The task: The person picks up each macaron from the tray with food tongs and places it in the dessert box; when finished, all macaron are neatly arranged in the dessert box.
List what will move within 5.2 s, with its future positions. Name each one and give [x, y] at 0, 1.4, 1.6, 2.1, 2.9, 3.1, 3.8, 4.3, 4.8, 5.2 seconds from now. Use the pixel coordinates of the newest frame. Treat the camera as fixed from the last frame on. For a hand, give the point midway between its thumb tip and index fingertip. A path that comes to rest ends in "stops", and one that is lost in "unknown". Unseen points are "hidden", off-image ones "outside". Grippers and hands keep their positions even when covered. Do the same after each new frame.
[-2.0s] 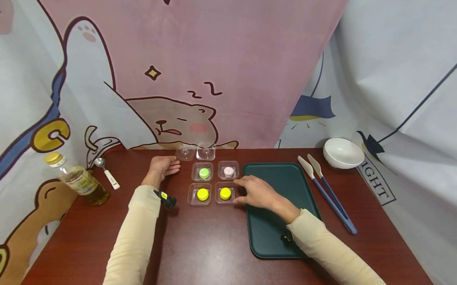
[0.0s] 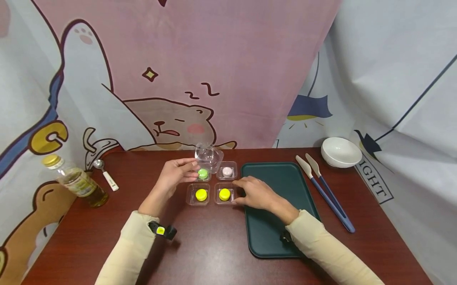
clear plastic dessert box lid: [210, 161] [229, 168] [227, 169] [228, 169] [228, 173] [228, 174] [227, 189] [225, 191] stops
left hand: [201, 162] [224, 165] [226, 165] [227, 167] [227, 171] [226, 173] [225, 187] [223, 191] stops
right hand: [237, 194] [244, 168] [244, 169] [242, 168] [241, 174] [241, 176] [240, 187] [238, 191] stops

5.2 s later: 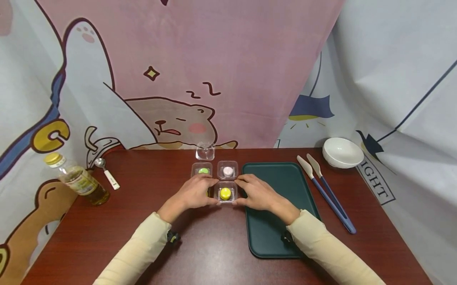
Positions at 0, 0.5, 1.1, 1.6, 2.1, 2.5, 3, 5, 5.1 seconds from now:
left hand: [224, 193] [224, 194] [225, 194] [221, 190] [201, 187] [198, 193] stops
right hand: [239, 193] [239, 192] [239, 194] [240, 192] [234, 163] [229, 146] [223, 147] unknown

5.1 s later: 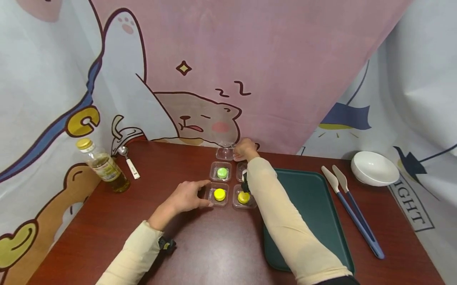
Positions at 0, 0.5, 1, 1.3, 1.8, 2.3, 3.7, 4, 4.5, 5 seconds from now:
clear plastic dessert box lid: [226, 151] [229, 148] [235, 155] [234, 165] [230, 168] [234, 166] [233, 167] [230, 168] [226, 172] [226, 175]
left hand: [217, 193] [217, 193] [216, 193] [217, 193] [217, 194] [216, 192] [229, 167] [228, 169] [225, 170] [225, 172]
right hand: [240, 151] [242, 150] [248, 154] [246, 163] [244, 167] [247, 167] [248, 169] [246, 173] [242, 177] [242, 175]

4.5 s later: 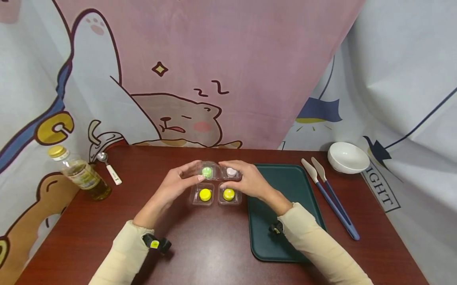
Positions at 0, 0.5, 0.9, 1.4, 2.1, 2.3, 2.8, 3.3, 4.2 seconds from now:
clear plastic dessert box lid: [208, 170] [208, 173] [208, 180] [206, 189] [204, 192] stops
left hand: [207, 169] [207, 171] [207, 181] [202, 190] [200, 193] stops
right hand: [225, 175] [224, 173] [224, 181] [220, 190] [216, 194] stops

